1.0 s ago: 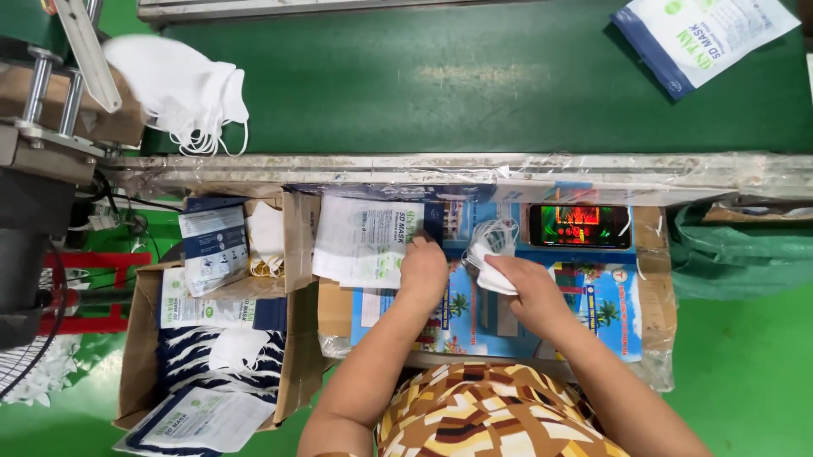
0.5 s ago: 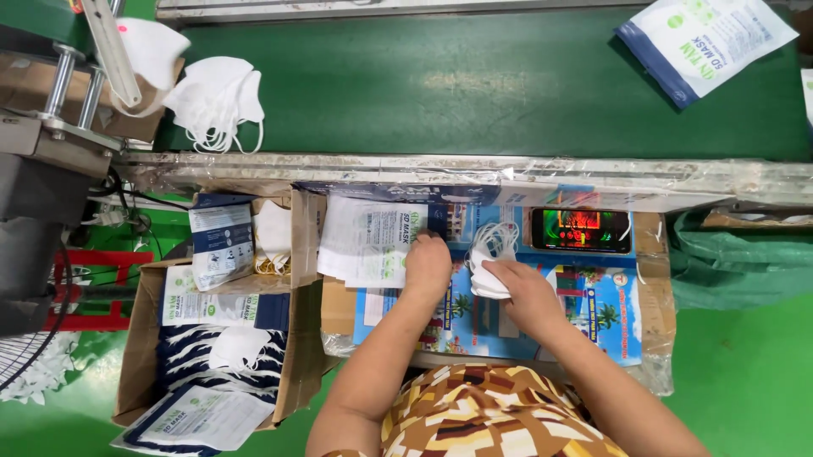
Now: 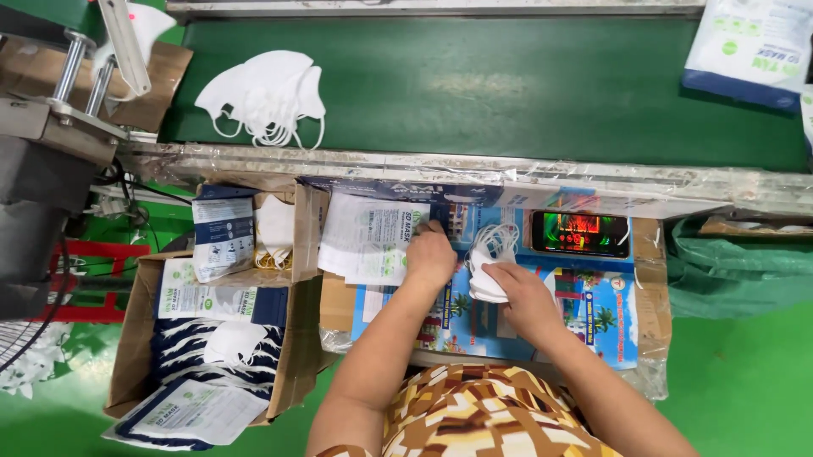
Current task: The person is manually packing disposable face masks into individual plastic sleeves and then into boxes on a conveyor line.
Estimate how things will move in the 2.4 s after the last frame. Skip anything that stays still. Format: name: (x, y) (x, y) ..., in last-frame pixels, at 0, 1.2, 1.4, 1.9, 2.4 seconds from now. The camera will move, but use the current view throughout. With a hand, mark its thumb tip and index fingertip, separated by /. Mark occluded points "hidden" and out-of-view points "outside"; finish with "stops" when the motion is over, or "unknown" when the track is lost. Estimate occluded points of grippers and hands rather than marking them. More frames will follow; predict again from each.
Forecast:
stack of white face masks: (492, 267) (472, 319) (460, 289) (488, 277) hidden
white and navy plastic mask sleeve: (389, 242) (420, 246) (429, 243) (456, 287) (453, 317)
left hand: (446, 248)/(431, 226) (457, 272)/(447, 267) (467, 275)/(455, 272) (465, 263)/(461, 254) (465, 276)/(460, 279)
right hand: (509, 298)/(485, 267) (472, 300)/(474, 277) (474, 282)/(482, 261) (477, 301)/(473, 297) (479, 309)/(477, 298)

